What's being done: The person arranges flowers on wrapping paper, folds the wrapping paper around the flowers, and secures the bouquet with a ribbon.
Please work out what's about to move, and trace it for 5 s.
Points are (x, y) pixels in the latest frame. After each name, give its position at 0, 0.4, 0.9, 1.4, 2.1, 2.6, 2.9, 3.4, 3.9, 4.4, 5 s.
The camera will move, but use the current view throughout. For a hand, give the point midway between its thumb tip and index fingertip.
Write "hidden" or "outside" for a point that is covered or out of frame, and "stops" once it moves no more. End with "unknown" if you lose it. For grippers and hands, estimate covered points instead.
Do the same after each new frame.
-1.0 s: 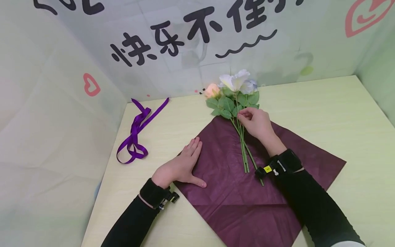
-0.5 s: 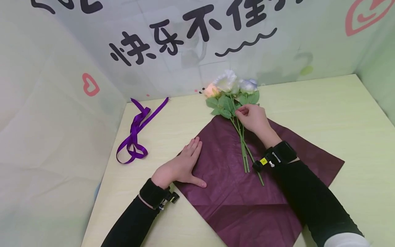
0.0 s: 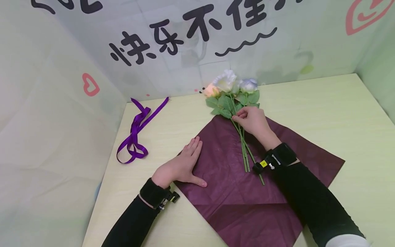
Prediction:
burgundy wrapping paper: (256, 178) (256, 178) (256, 178) (256, 178) (256, 178) (256, 178) (254, 178) (254, 173) (252, 163) (252, 159) (251, 155)
right hand: (231, 118) (235, 121) (262, 149) (281, 180) (278, 187) (277, 201) (281, 203) (288, 189) (286, 186) (286, 180) (286, 168)

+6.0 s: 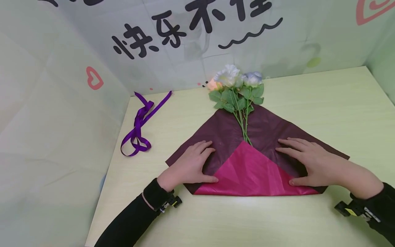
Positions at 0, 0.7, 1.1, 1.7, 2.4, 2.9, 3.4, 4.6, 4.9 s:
burgundy wrapping paper: (254, 158) (254, 151) (254, 151) (254, 151) (255, 151) (255, 151) (255, 151) (262, 145) (266, 144)
left hand: (213, 165) (213, 155) (212, 153) (221, 164) (224, 174) (211, 172) (209, 171) (215, 159) (227, 148)
right hand: (278, 167) (277, 159) (276, 158) (263, 164) (259, 173) (283, 166) (279, 162) (240, 180) (238, 177)

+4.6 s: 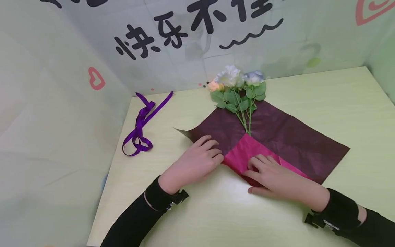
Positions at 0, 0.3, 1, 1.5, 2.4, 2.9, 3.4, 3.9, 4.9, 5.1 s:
burgundy wrapping paper: (263, 145) (268, 144) (274, 144) stops
left hand: (217, 159) (228, 148) (225, 141) (233, 143) (235, 157) (239, 163) (237, 161) (227, 146) (232, 143) unknown
right hand: (241, 180) (240, 177) (249, 175) (247, 170) (264, 168) (264, 179) (245, 177) (243, 180) (244, 182) (244, 186)

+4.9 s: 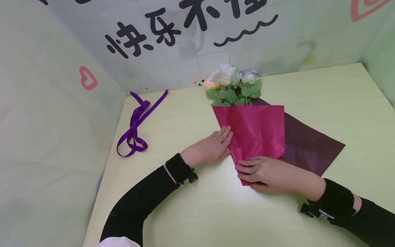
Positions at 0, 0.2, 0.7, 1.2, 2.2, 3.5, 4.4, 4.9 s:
burgundy wrapping paper: (269, 142) (269, 141) (269, 141) (270, 141) (270, 143) (271, 145) (275, 143) (279, 144)
right hand: (240, 181) (240, 185) (242, 184) (244, 194) (252, 150) (276, 135) (304, 133) unknown

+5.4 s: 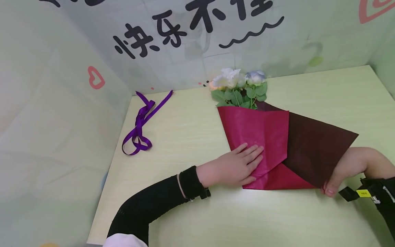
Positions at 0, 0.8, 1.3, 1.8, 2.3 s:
burgundy wrapping paper: (283, 146) (273, 143) (250, 141) (247, 141) (245, 142)
left hand: (253, 166) (250, 180) (249, 180) (239, 167) (241, 169)

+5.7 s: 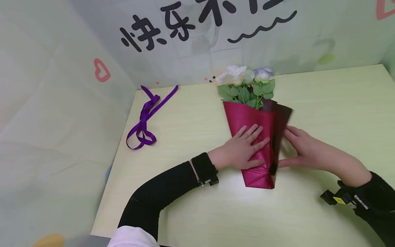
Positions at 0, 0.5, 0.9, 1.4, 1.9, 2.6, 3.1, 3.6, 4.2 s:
burgundy wrapping paper: (256, 140) (247, 141) (244, 143) (244, 143) stops
right hand: (269, 148) (255, 148) (250, 149) (253, 144) (251, 144) (254, 121) (256, 126) unknown

